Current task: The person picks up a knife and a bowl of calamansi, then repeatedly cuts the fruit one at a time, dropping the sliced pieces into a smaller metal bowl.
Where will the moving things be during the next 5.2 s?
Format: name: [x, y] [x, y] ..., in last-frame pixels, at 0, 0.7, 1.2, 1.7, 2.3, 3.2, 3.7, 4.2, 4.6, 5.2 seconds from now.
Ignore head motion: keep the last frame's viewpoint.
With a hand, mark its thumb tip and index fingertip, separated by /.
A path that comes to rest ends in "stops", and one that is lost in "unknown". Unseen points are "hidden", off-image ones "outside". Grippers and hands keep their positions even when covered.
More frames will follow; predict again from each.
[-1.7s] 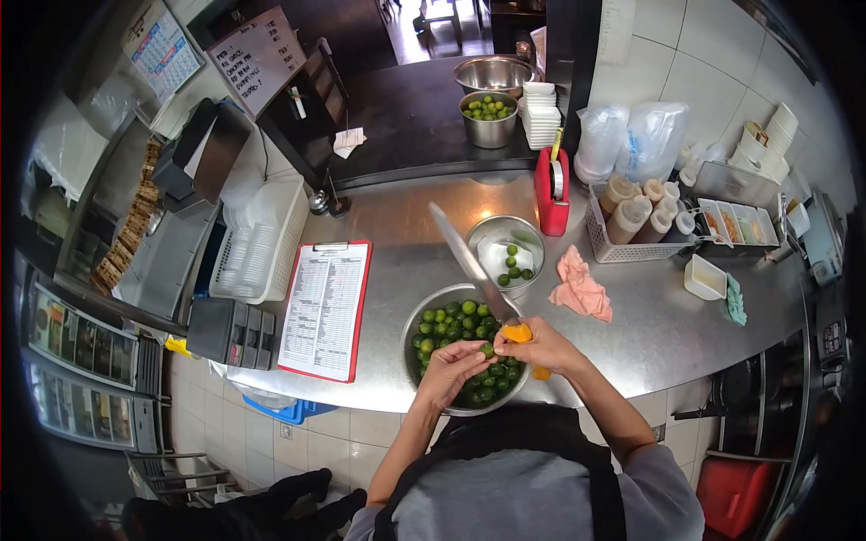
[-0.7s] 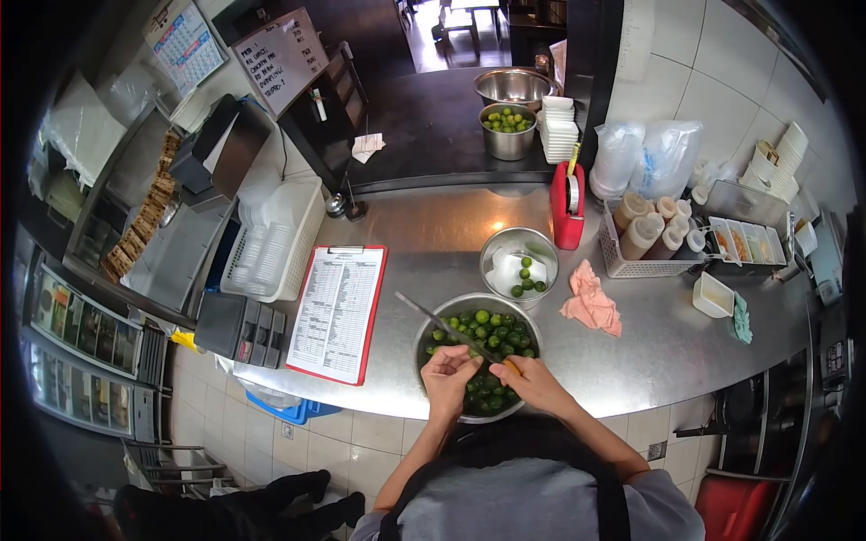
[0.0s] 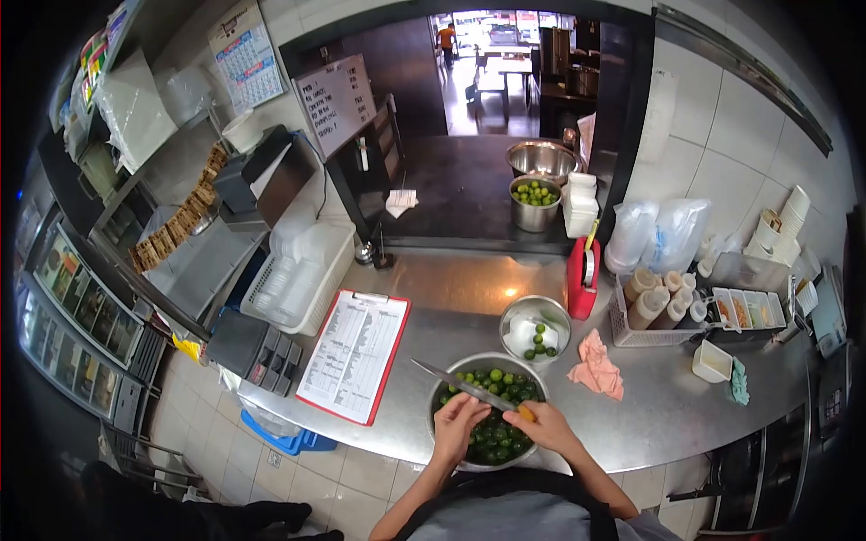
large knife with orange handle: [487, 396] [491, 406] [483, 401] [498, 399] [489, 417] [524, 387] [521, 374] [502, 361] [498, 367] [516, 361]
green calamansi: [488, 403] [487, 407] [487, 409] [489, 405] [493, 404] [516, 360] [514, 341] stops
left hand: [476, 402]/[477, 392] [485, 407]/[485, 393] [483, 411]/[479, 401] [488, 414]/[481, 405] [483, 409]/[482, 401] [506, 365]/[506, 355] [497, 382]/[489, 371] [506, 406]/[507, 385] [498, 412]/[501, 397] [500, 411]/[507, 400]
right hand: [504, 417]/[521, 422] [501, 423]/[530, 417] [502, 418]/[516, 434] [513, 409]/[515, 440] [501, 433]/[533, 422] [535, 404]/[550, 411] [539, 395]/[541, 415] [514, 400]/[522, 392] [513, 406]/[517, 402] [519, 408]/[525, 408]

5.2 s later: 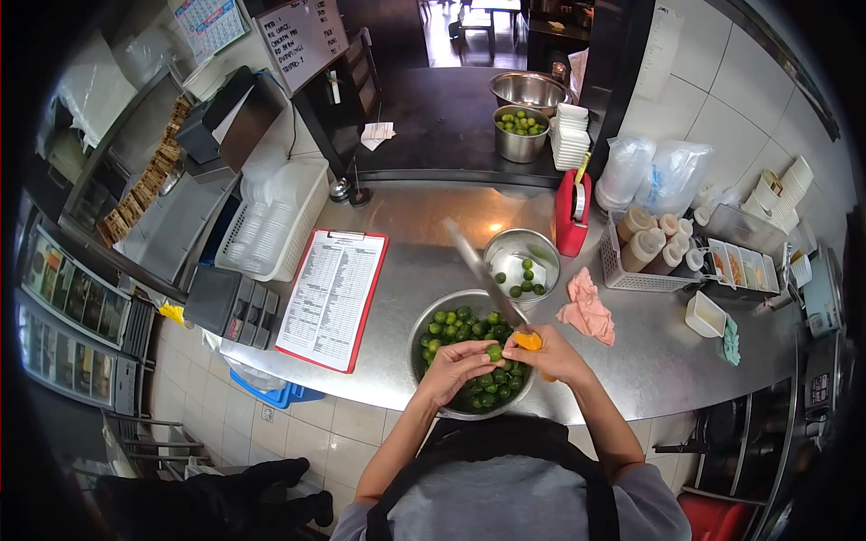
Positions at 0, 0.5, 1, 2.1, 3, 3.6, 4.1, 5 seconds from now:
large knife with orange handle: [501, 300] [468, 354] [469, 336] [469, 355] [474, 356] [474, 360] [535, 312] [492, 303]
green calamansi: [494, 352] [483, 350] [472, 348] [472, 341] [473, 342] [481, 346] [500, 278] hidden
left hand: [484, 356]/[492, 344] [465, 347]/[470, 334] [473, 357]/[466, 343] [465, 351]/[463, 335] [461, 349]/[465, 338] [468, 349]/[474, 341] [501, 304]/[495, 280] [490, 365]/[488, 346]
right hand: [505, 353]/[511, 353] [482, 376]/[514, 359] [488, 362]/[499, 376] [481, 372]/[514, 358] [485, 373]/[520, 363] [491, 373]/[524, 357] [546, 331]/[543, 351] [498, 356]/[501, 353]

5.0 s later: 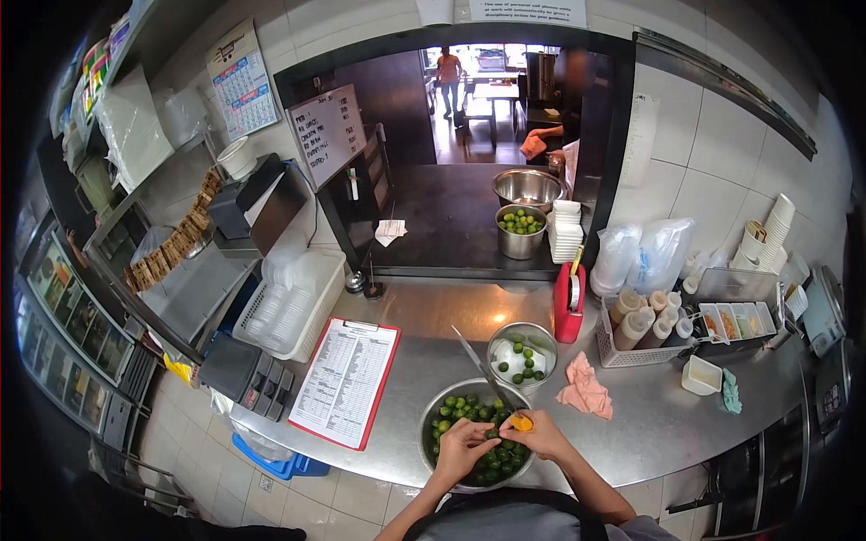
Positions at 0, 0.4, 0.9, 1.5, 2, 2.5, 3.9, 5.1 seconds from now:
large knife with orange handle: [495, 388] [514, 382] [492, 405] [480, 434] [494, 421] [489, 436] [480, 443] [487, 440]
left hand: [495, 441]/[492, 425] [500, 441]/[499, 427] [484, 430]/[488, 417] [475, 429]/[473, 419] [487, 436]/[479, 426] [471, 435]/[471, 424] [474, 437]/[477, 428] [477, 434]/[480, 425]
right hand: [502, 434]/[504, 431] [508, 432]/[510, 432] [505, 431]/[519, 428] [492, 449]/[519, 439] [511, 435]/[504, 466] [500, 456]/[521, 451] [491, 461]/[517, 452] [498, 456]/[525, 445]

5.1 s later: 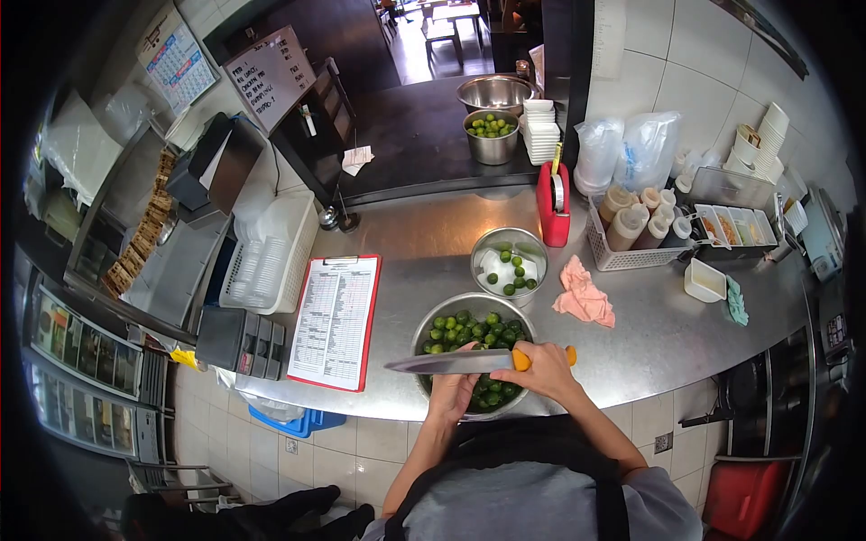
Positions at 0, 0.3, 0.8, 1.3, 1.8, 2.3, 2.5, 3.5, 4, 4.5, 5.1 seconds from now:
large knife with orange handle: [480, 361] [476, 368] [488, 362] [493, 338] [527, 316] [519, 308] [506, 304] [485, 313] [477, 357] [478, 361] [484, 334]
green calamansi: hidden hidden hidden hidden hidden [503, 355] [498, 356] [484, 355] [481, 350] [478, 345] [471, 342]
left hand: [468, 355]/[471, 345] [470, 356]/[472, 345] [472, 360]/[474, 350] [466, 362]/[459, 350] [505, 339]/[499, 324] [504, 365]/[504, 346] [497, 365]/[497, 347] [480, 367]/[478, 348] [463, 350]/[465, 336] [471, 355]/[467, 340] [472, 351]/[465, 337]
right hand: [493, 378]/[523, 363] [492, 385]/[522, 365] [500, 379]/[532, 365] [521, 352]/[530, 380] [544, 332]/[538, 363] [515, 353]/[516, 349] [509, 354]/[511, 352] [493, 360]/[502, 357] [492, 376]/[519, 358] [491, 379]/[522, 363] [498, 357]/[499, 386]

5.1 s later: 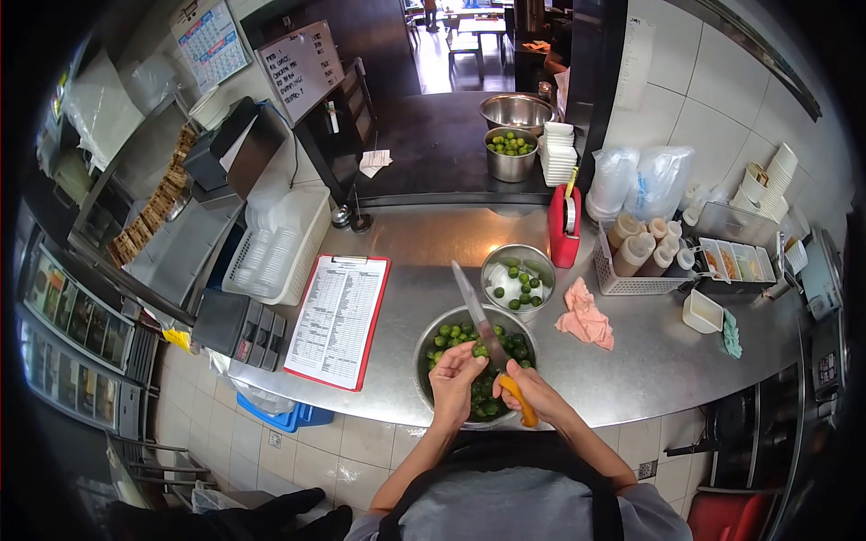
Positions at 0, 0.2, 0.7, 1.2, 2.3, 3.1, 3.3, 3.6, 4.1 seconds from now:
large knife with orange handle: [492, 344] [483, 361] [485, 363] [489, 351] [487, 376] [515, 340] [527, 329] [526, 327] [481, 366]
green calamansi: [479, 350] [478, 345] [486, 349] [486, 359] [481, 360] [504, 287] hidden hidden hidden
green calamansi: hidden hidden hidden hidden hidden hidden hidden [502, 334] [484, 351]
left hand: [479, 360]/[473, 345] [471, 355]/[471, 337] [476, 362]/[477, 345] [485, 368]/[483, 354] [472, 366]/[474, 355] [498, 310]/[493, 293] [494, 333]/[494, 314] [502, 346]/[499, 330] [471, 354]/[480, 344]
right hand: [505, 367]/[502, 395] [498, 380]/[517, 377] [498, 383]/[524, 365] [504, 374]/[511, 393] [499, 393]/[531, 380] [524, 373]/[542, 372] [533, 366]/[547, 367] [532, 364]/[543, 365] [494, 385]/[524, 371]

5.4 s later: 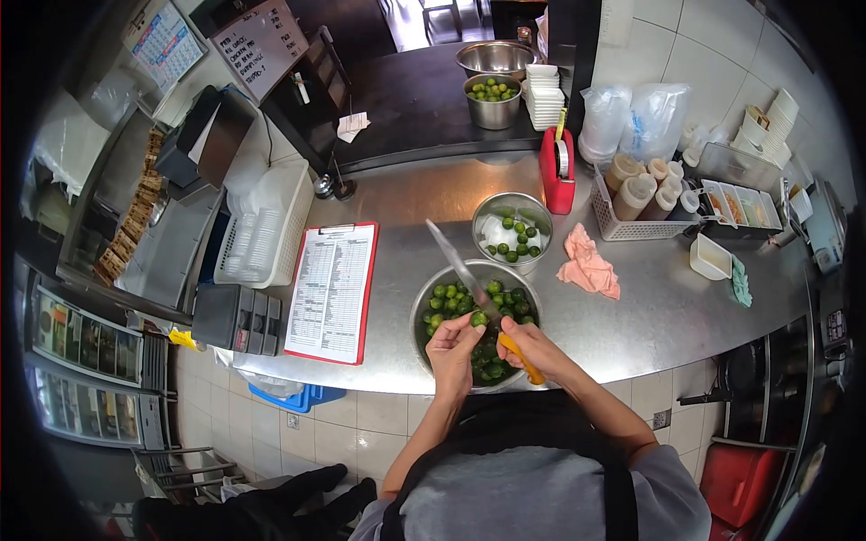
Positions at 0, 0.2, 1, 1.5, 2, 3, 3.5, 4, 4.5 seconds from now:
large knife with orange handle: [484, 302] [479, 308] [477, 339] [498, 331] [540, 306] [538, 243] [505, 241] [511, 257] [495, 299]
large steel bowl of calamansi: [476, 325] [476, 325] [476, 325] [476, 325] [478, 326] [490, 300] stops
green calamansi: hidden hidden hidden hidden hidden [502, 264] [508, 288] [504, 285] hidden
left hand: [478, 329]/[470, 317] [473, 327]/[467, 312] [470, 327]/[468, 317] [471, 327]/[475, 317] [423, 294]/[418, 278] [501, 278]/[499, 258] [509, 300]/[508, 279] [505, 298]/[503, 280] [489, 293]/[490, 279]
right hand: [502, 322]/[507, 357] [499, 330]/[519, 344] [494, 356]/[528, 337] [513, 346]/[546, 339] [540, 335]/[553, 332] [547, 281]/[557, 277] [520, 286]/[524, 281] [521, 293]/[537, 297] [506, 318]/[539, 309]

